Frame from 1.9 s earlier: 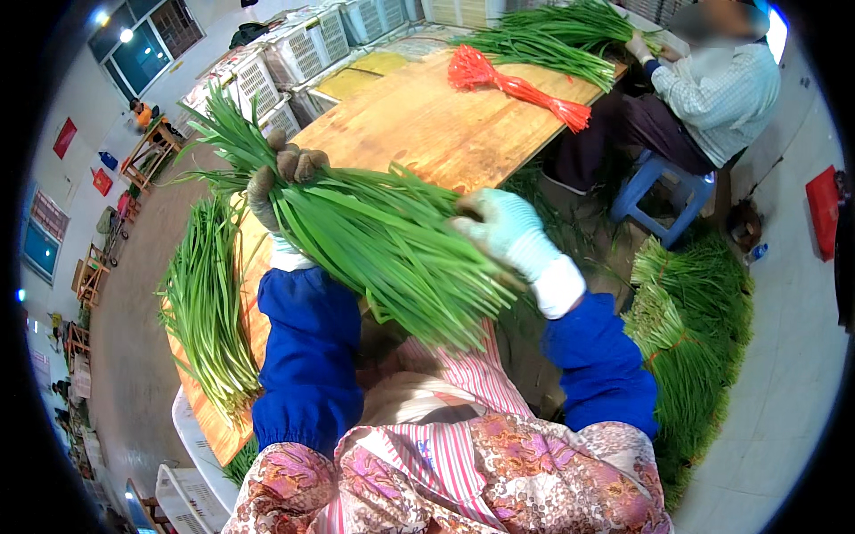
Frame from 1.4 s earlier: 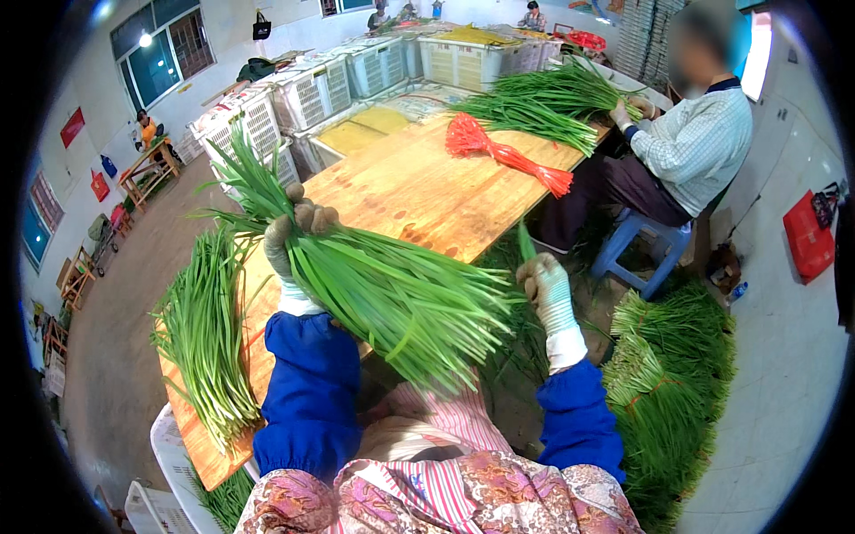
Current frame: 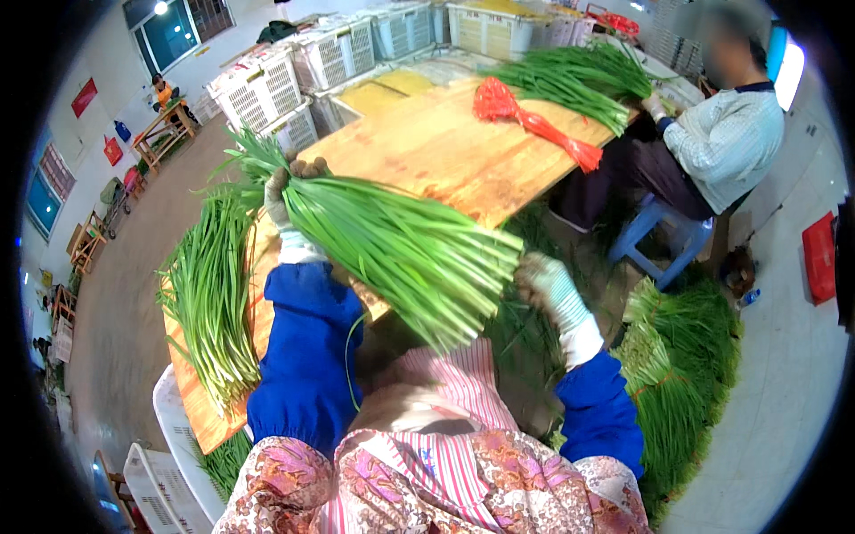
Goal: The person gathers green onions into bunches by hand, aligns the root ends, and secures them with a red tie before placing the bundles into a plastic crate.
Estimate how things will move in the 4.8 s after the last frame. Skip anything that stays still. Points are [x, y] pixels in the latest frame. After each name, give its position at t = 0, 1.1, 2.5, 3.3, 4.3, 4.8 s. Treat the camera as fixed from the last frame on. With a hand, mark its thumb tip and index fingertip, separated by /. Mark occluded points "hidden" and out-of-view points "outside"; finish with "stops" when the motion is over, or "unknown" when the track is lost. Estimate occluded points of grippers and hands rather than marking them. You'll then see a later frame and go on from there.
large bunch of green onions: [377, 240] [372, 243] [630, 233] [639, 265] [643, 273] [632, 248]
left hand: [277, 171]/[289, 155] [274, 179]/[286, 164] [711, 200]/[670, 101] [539, 223]/[544, 207] [552, 303]/[543, 298] [522, 298]/[520, 293]
right hand: [518, 271]/[512, 264] [493, 241]/[477, 221] [686, 178]/[659, 143] [714, 229]/[699, 199] [723, 237]/[710, 198] [698, 211]/[678, 196]

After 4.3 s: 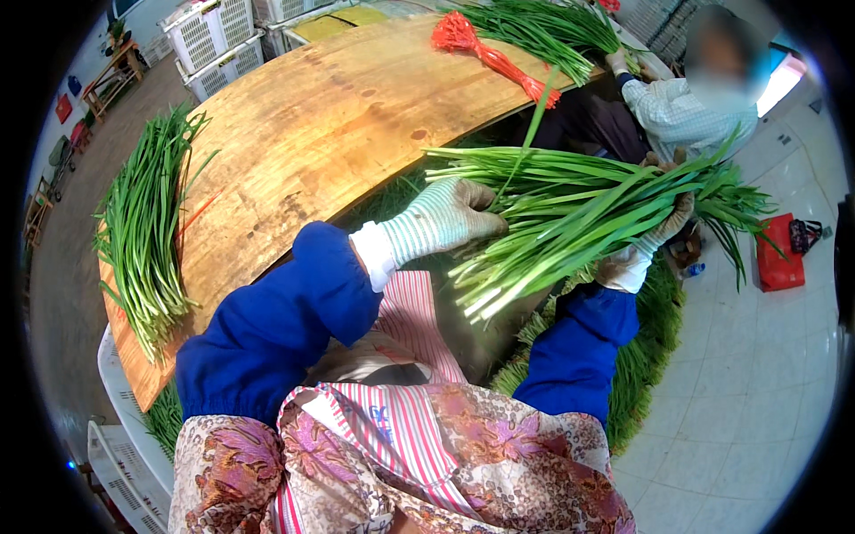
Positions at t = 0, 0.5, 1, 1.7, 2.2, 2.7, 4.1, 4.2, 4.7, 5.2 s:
large bunch of green onions: [601, 214] [590, 190] [599, 165] [598, 212] [590, 216] [594, 216] [612, 239] [603, 235] [599, 191] [603, 171]
left hand: [505, 227]/[494, 223] [471, 222]/[468, 218] [456, 206]/[440, 176] [441, 219]/[440, 209] [432, 211]/[430, 212] [495, 208]/[482, 196] [511, 216]/[532, 142] [512, 246]/[526, 199] [451, 201]/[449, 194] [480, 190]/[471, 147]
right hand: [689, 193]/[678, 154] [663, 165]/[643, 148] [675, 190]/[658, 173] [691, 208]/[683, 175] [692, 196]/[680, 154] [684, 189]/[673, 138] [696, 191]/[686, 159] [691, 179]/[676, 144] [685, 197]/[670, 185] [675, 160]/[664, 160]

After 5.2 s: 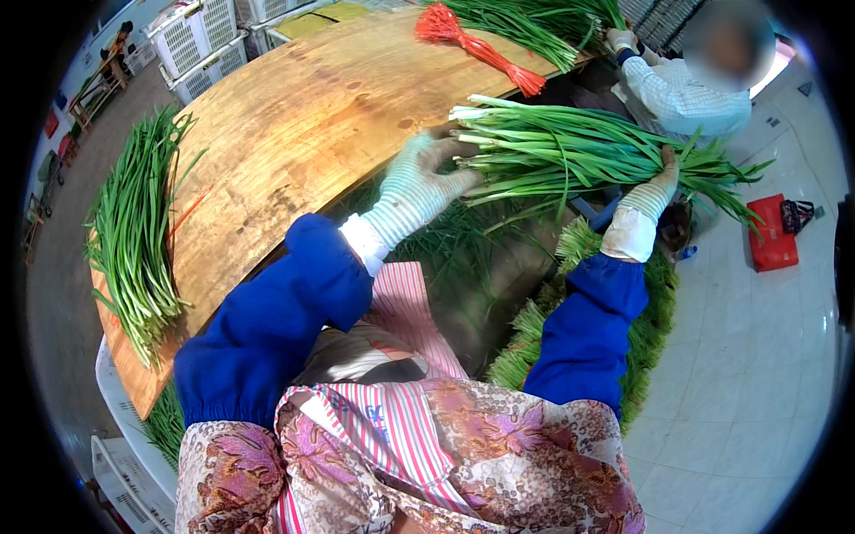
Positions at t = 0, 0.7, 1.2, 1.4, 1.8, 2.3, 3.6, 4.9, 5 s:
large bunch of green onions: [594, 156] [594, 162] [598, 166] [589, 167] [608, 160] [570, 165] [371, 49] [312, 80] [304, 88]
left hand: [473, 177]/[462, 134] [439, 171]/[438, 162] [492, 179]/[486, 159] [488, 188]/[483, 173] [443, 200]/[444, 180] [492, 210]/[497, 211] [325, 189]/[312, 161] [327, 196]/[334, 168] [326, 201]/[332, 175]
right hand: [667, 144]/[655, 143] [676, 153]/[665, 148] [674, 159]/[663, 154] [667, 145]/[655, 141] [684, 162]/[674, 156] [671, 153]/[650, 138] outside [392, 137]/[391, 106] [408, 117]/[401, 100]

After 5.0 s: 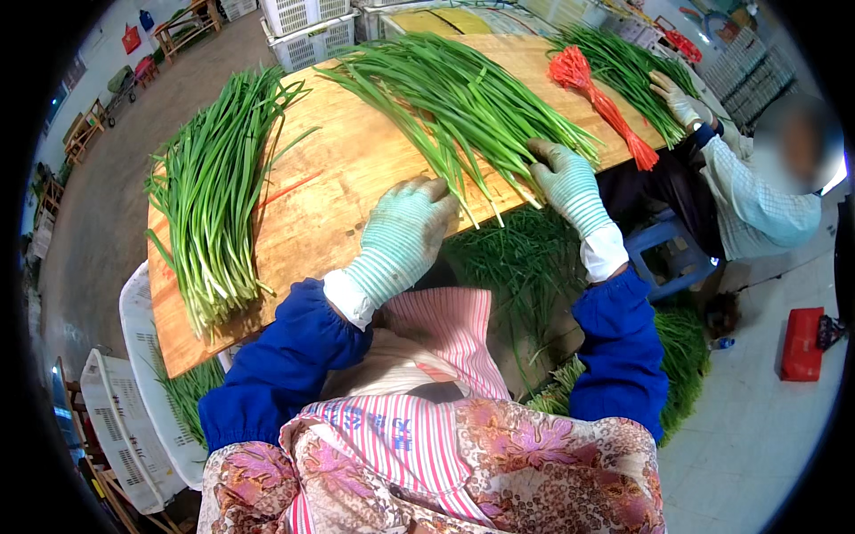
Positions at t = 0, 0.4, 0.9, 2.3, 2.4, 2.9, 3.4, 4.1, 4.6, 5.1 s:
small bunch of green onions: hidden hidden hidden [336, 184] [346, 183] [373, 173] [431, 180] [374, 170] [390, 166] [429, 189]
left hand: [440, 226]/[453, 201] [425, 218]/[433, 206] [421, 194]/[436, 193] [366, 176]/[387, 171] [379, 176]/[403, 173] [441, 194]/[451, 185] [457, 219]/[471, 211] [397, 186]/[414, 194] [429, 195]/[438, 193] [463, 228]/[482, 223]
right hand: [535, 164]/[530, 143] [467, 211]/[479, 193] [470, 206]/[462, 182] [462, 202]/[475, 198] [471, 197]/[484, 194] [471, 247]/[472, 213] [472, 246]/[467, 237] [481, 224]/[493, 204] [517, 187]/[523, 176] [507, 250]/[487, 243]

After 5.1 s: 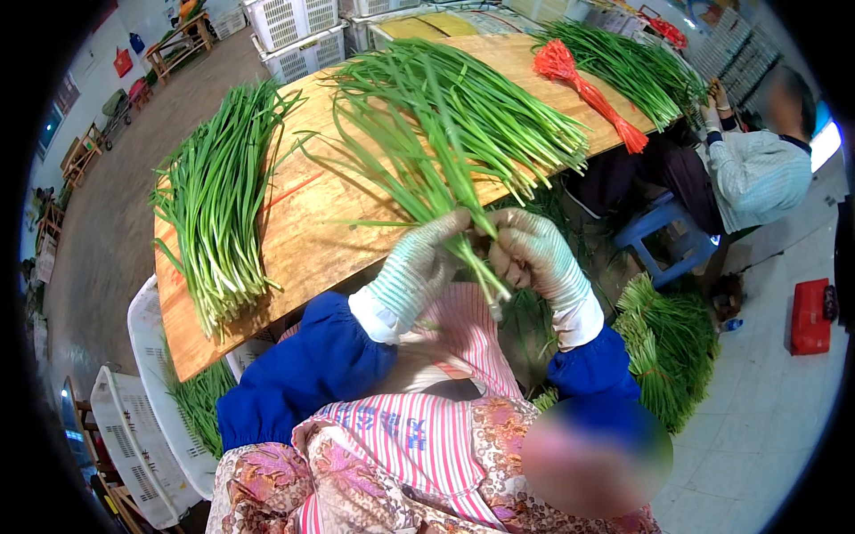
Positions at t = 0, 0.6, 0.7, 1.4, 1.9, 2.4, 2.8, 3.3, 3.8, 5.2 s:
small bunch of green onions: [425, 180] [418, 185] [422, 185] [423, 185] [353, 159] [383, 166] [389, 167] [369, 169] [346, 153] [371, 164]
left hand: [461, 215]/[478, 210] [462, 223]/[475, 219] [465, 229]/[479, 225] [459, 218]/[468, 210] [384, 165]/[403, 156] [419, 178]/[436, 176] [452, 202]/[457, 190] [422, 183]/[431, 175] [402, 174]/[412, 171] [414, 193]/[427, 190]
right hand: [504, 233]/[484, 229] [531, 289]/[538, 285] [537, 266]/[536, 257] [479, 258]/[485, 256] [498, 179]/[505, 168] [488, 219]/[485, 200] [488, 233]/[485, 234] [536, 238]/[531, 226] [534, 268]/[529, 253] [544, 247]/[552, 232]

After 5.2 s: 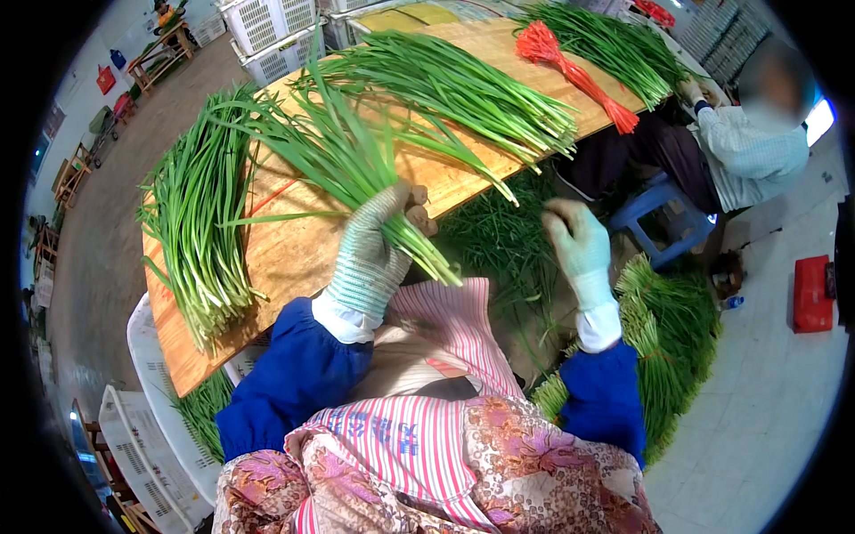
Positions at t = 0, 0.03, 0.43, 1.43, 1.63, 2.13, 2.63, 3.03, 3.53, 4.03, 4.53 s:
small bunch of green onions: [350, 163] [350, 161] [369, 152] [372, 148] [371, 145] [370, 143] [342, 152] [374, 154] [380, 151] [354, 142] [349, 139]
left hand: [396, 190]/[410, 185] [398, 193]/[411, 188] [417, 181]/[431, 178] [415, 177]/[430, 175] [412, 176]/[425, 174] [411, 176]/[422, 175] [381, 181]/[397, 175] [427, 191]/[445, 188] [433, 193]/[444, 188] [399, 163]/[412, 159] [388, 156]/[400, 153]
right hand: [536, 236]/[544, 220] [528, 219]/[537, 205] [466, 237]/[463, 218] [464, 213]/[455, 209] [513, 160]/[525, 154] [464, 225]/[453, 211] [504, 166]/[493, 175] [461, 224]/[453, 231] [455, 198]/[460, 189] [510, 266]/[508, 253] [470, 270]/[467, 255]

